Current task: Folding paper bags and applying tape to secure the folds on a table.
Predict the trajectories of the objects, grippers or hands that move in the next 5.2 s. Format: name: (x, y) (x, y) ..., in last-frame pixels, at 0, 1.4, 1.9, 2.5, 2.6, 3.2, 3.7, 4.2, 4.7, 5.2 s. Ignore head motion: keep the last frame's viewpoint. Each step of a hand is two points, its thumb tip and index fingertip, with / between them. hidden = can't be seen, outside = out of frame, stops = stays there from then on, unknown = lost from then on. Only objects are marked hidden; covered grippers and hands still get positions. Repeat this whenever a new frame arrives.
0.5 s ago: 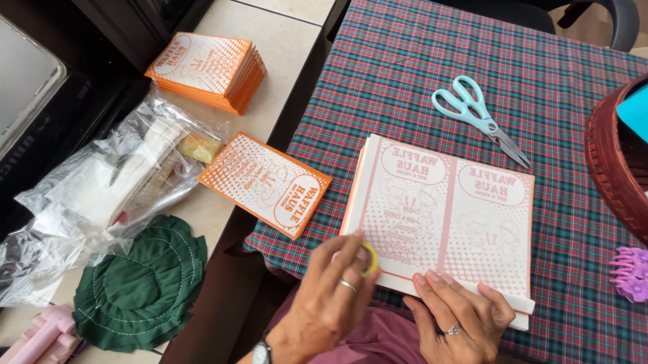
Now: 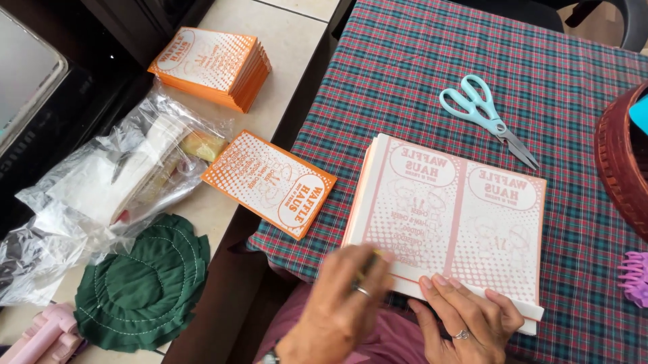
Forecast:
small yellow tape roll: (372, 262) (332, 231) stops
Waffle Haus printed paper sheet with folded edge: (455, 226) (452, 226) (456, 227) (461, 233) (462, 238) (449, 211) (450, 210) (452, 211) (449, 208) (448, 208)
left hand: (389, 281)/(389, 260) (338, 242)/(341, 212) (356, 275)/(362, 262) (373, 283)/(375, 271) (374, 285)/(386, 273) (440, 299)/(440, 281) (469, 313)/(452, 317) (506, 310)/(480, 303) (496, 294)/(470, 297) (490, 293)/(472, 294)
right hand: (414, 292)/(424, 284) (417, 296)/(423, 282) (414, 299)/(424, 282) (423, 282)/(424, 277) (432, 284)/(427, 279) (504, 294)/(498, 284) (509, 318)/(514, 311) (509, 312)/(504, 314) (514, 312)/(513, 312) (503, 308)/(509, 311)

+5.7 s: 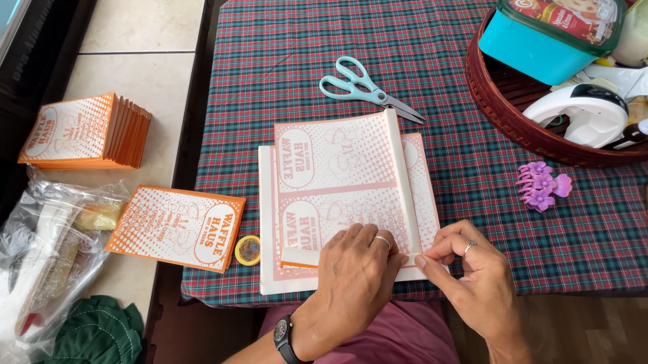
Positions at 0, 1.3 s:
left hand: (401, 249)/(386, 257) (320, 261)/(305, 268)
right hand: (419, 259)/(427, 265) (383, 296)/(383, 266)

